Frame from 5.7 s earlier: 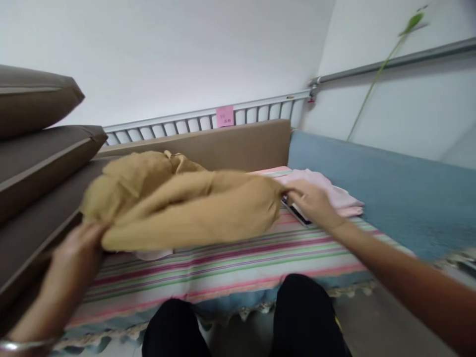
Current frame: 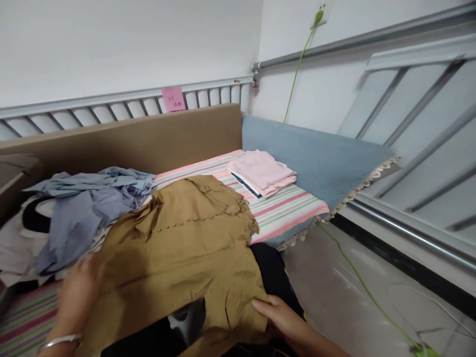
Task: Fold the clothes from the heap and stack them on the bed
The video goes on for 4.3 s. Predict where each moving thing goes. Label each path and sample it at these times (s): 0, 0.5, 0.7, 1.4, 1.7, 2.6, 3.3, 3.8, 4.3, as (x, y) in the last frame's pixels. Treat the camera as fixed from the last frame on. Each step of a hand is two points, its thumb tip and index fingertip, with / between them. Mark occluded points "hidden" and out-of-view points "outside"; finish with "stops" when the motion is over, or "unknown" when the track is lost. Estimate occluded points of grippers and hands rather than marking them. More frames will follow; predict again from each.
olive-brown buttoned blouse: (178, 248) (177, 252) (174, 249) (171, 249) (175, 254) (186, 248) (193, 243) (192, 236) (195, 233)
left hand: (119, 263)/(116, 253) (227, 326)/(232, 327) (227, 318)/(220, 294) (212, 288)/(217, 280) (206, 286)/(211, 281) (211, 331)/(210, 329) (94, 342)/(90, 335) (118, 229)/(121, 225) (134, 205)/(131, 203)
right hand: (252, 300)/(244, 302) (234, 296)/(232, 304) (223, 285)/(218, 288) (247, 250)/(238, 239) (248, 253)/(243, 237) (256, 249)/(250, 252) (258, 220)/(250, 221) (218, 231)/(214, 222) (222, 232)/(215, 223)

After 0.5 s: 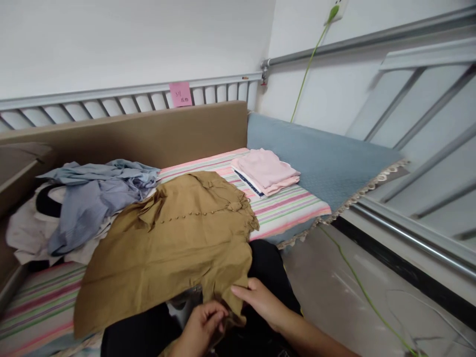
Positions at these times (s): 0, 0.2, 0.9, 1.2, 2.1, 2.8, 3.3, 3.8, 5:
olive-brown buttoned blouse: (178, 243) (176, 240) (172, 240) (176, 244) (187, 240) (194, 237) (193, 230) (196, 227) (194, 225)
left hand: (223, 315)/(228, 316) (224, 307)/(218, 285) (211, 279)/(215, 271) (205, 276)/(210, 272) (207, 319)/(207, 317) (98, 321)/(95, 315) (122, 218)/(126, 215) (139, 197)/(135, 195) (131, 193)/(129, 196)
right hand: (232, 287)/(229, 294) (221, 276)/(216, 279) (246, 246)/(238, 235) (247, 248)/(242, 233) (255, 246)/(249, 248) (258, 217)/(251, 218) (219, 227)/(215, 217) stops

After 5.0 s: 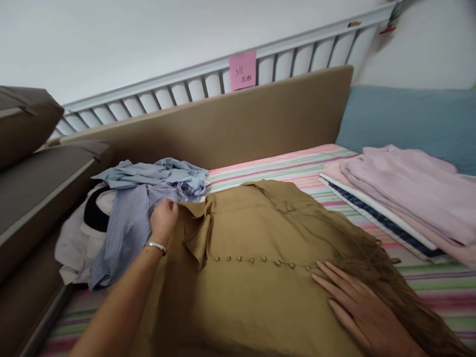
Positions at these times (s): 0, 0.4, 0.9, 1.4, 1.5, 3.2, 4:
olive-brown buttoned blouse: (264, 273) (262, 275) (258, 274) (260, 272) (257, 272) (256, 317) (260, 312)
left hand: (176, 204)/(175, 206) (196, 217)/(191, 216) (174, 193)/(172, 194) (176, 197)/(171, 191) (180, 215)/(179, 207) unknown
right hand: (327, 304)/(311, 276) (327, 302)/(310, 276) (329, 304)/(312, 276) (330, 304)/(312, 276) (329, 304)/(312, 277) outside outside

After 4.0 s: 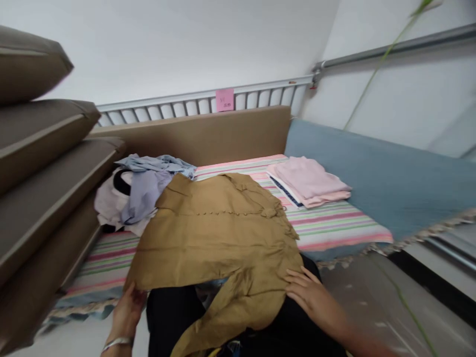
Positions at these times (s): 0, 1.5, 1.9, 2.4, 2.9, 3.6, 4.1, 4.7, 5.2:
olive-brown buttoned blouse: (219, 233) (222, 213) (215, 214) (221, 214) (228, 217) (225, 216) (212, 218) (221, 222) (223, 212)
left hand: (138, 283)/(135, 284) (153, 223)/(156, 222) unknown
right hand: (287, 293)/(282, 292) (262, 201)/(261, 202) (303, 224)/(303, 223) (286, 229)/(289, 226) (297, 228)/(298, 224) (262, 244)/(256, 238) (305, 237)/(298, 230) (295, 227)/(297, 220) (298, 223)/(296, 224)

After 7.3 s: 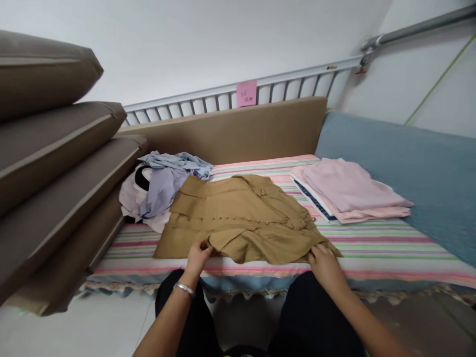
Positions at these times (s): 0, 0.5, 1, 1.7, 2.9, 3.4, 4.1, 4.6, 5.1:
olive-brown buttoned blouse: (242, 220) (244, 221) (247, 223) (230, 218) stops
left hand: (212, 247)/(212, 243) (205, 230)/(204, 221) (192, 241)/(188, 230) (216, 239)/(211, 242) (179, 247)/(179, 255) (186, 233)/(181, 236) (186, 221)/(183, 221) (178, 222)/(176, 220) (181, 230)/(178, 230)
right hand: (310, 251)/(307, 254) (308, 252)/(308, 256) (309, 254)/(310, 258) (307, 252)/(305, 250) (307, 251)/(306, 254) (309, 252)/(304, 250) (310, 252)/(305, 251) (309, 252)/(306, 252) (311, 250)/(304, 240)

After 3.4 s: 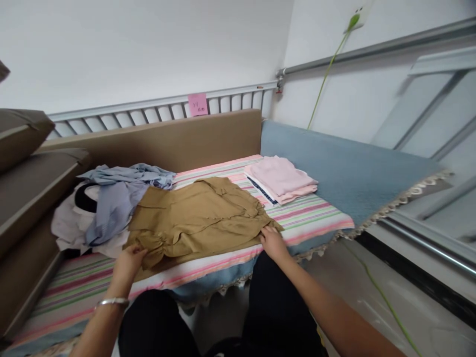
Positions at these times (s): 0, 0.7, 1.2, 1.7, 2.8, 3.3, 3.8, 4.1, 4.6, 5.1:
olive-brown buttoned blouse: (201, 220) (200, 219) (200, 220) (199, 222) (192, 226) (196, 224) (205, 226) stops
left hand: (148, 250)/(143, 255) (148, 238)/(144, 238) (139, 241)/(136, 239) (144, 249)/(140, 251) unknown
right hand: (262, 235)/(259, 234) (263, 235)/(260, 235) (262, 235)/(260, 236) (261, 232)/(256, 226) (263, 215)/(264, 222) (264, 220)/(264, 220) (265, 211)/(266, 209) (219, 228)/(217, 218) (219, 230)/(217, 220) (217, 226)/(216, 219)

